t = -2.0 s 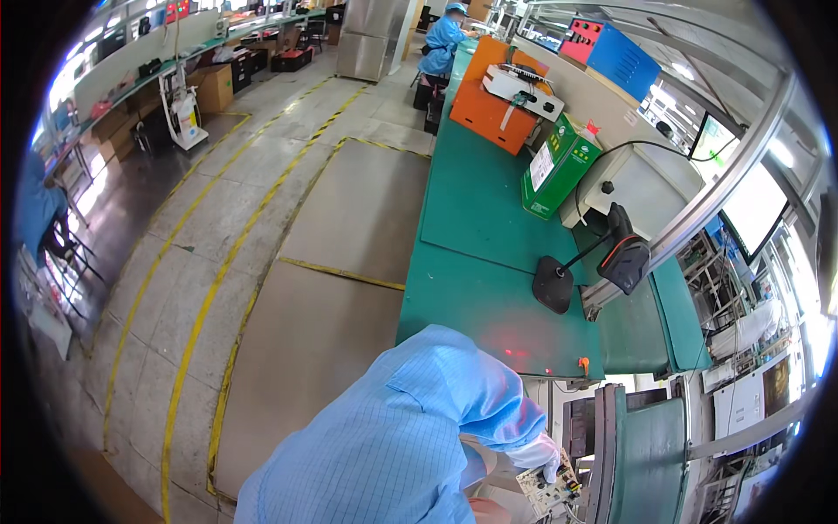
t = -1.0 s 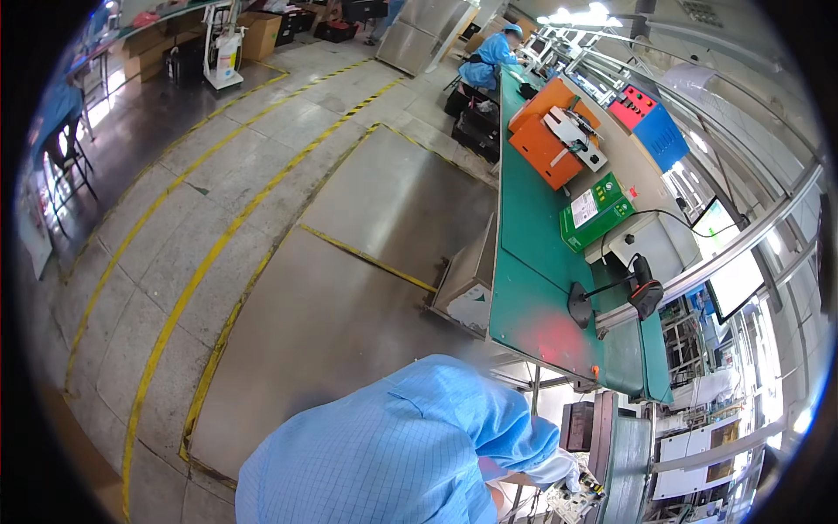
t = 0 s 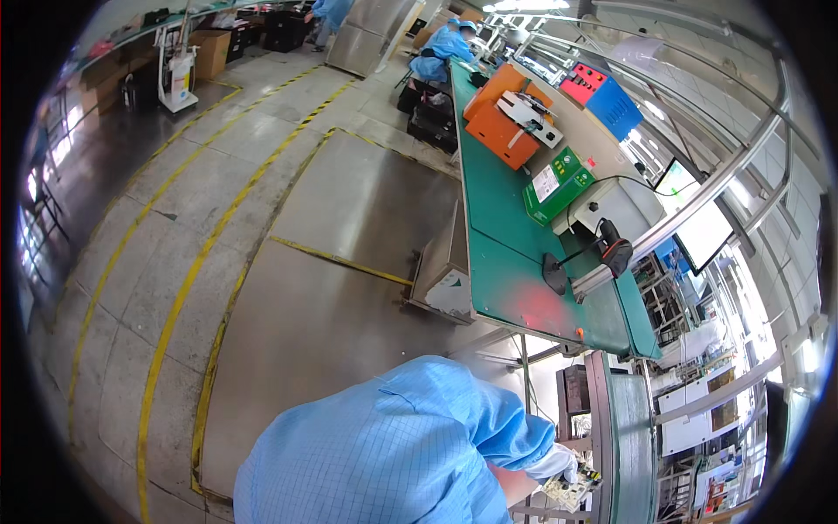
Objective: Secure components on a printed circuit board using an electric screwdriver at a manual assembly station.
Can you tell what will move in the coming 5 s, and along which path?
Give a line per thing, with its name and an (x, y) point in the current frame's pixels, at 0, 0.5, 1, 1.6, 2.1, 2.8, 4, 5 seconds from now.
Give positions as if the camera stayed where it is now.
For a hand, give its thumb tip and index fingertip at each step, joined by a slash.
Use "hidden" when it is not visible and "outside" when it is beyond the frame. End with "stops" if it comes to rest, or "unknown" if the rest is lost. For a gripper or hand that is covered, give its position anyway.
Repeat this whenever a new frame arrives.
beige and green circuit board: (572, 483) (577, 490) (568, 511) (580, 446) (557, 432) (567, 418) (574, 422) (576, 421)
left hand: (570, 478)/(574, 475) (575, 483)/(577, 486) (554, 488)/(543, 488) (584, 441)/(584, 451) (556, 420)/(559, 427) (568, 404)/(569, 410) (574, 415)/(574, 420) (577, 415)/(575, 421)

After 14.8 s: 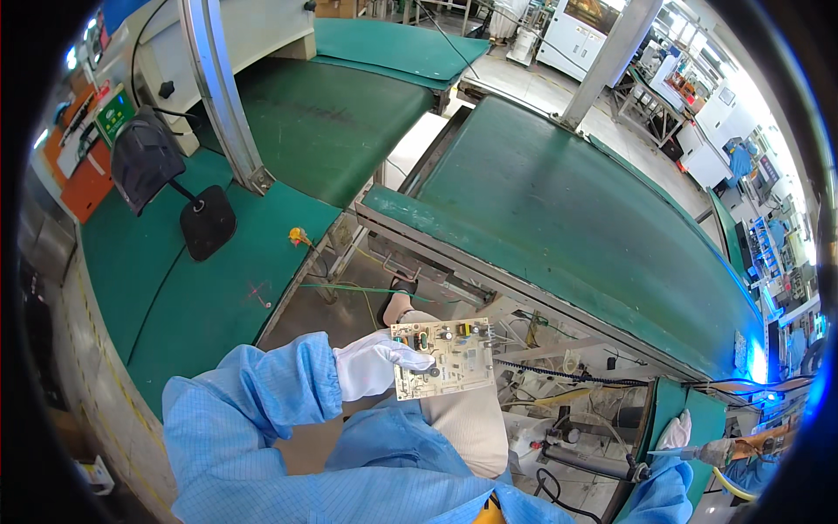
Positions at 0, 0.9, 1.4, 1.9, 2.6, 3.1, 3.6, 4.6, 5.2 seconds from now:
left hand: (431, 361)/(450, 347) (426, 365)/(442, 352) (431, 363)/(450, 349) (429, 364)/(446, 349) (432, 365)/(450, 353) (409, 361)/(429, 341) stops

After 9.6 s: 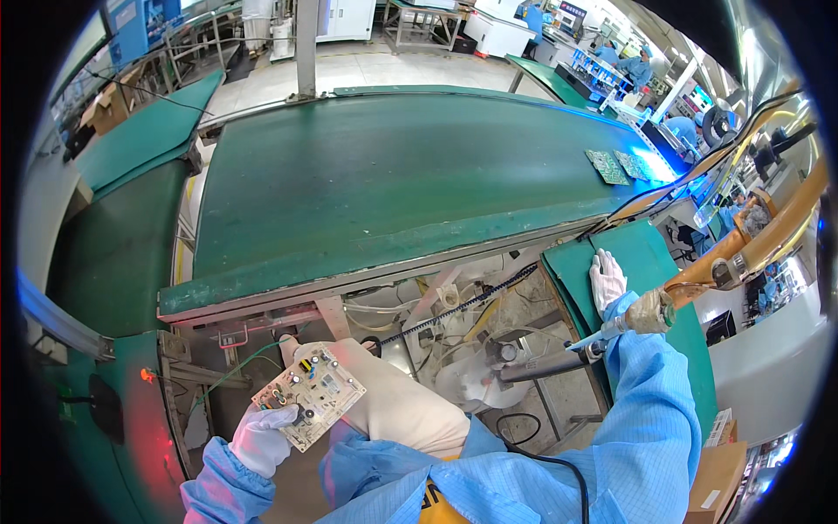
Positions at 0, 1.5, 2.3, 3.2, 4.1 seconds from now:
beige and green circuit board: (309, 397) (137, 250) (112, 256) (102, 267) (102, 267)
beige and green circuit board: (608, 166) (608, 166) (608, 166) (608, 166) (590, 158)
left hand: (295, 408)/(303, 384) (130, 274)/(135, 251) (118, 269)/(113, 255) (411, 241)/(393, 197) (414, 240)/(385, 198)
right hand: (595, 266)/(602, 252) (593, 268)/(600, 253) (597, 270)/(604, 256) (594, 198)/(596, 192) (591, 172)/(592, 173)

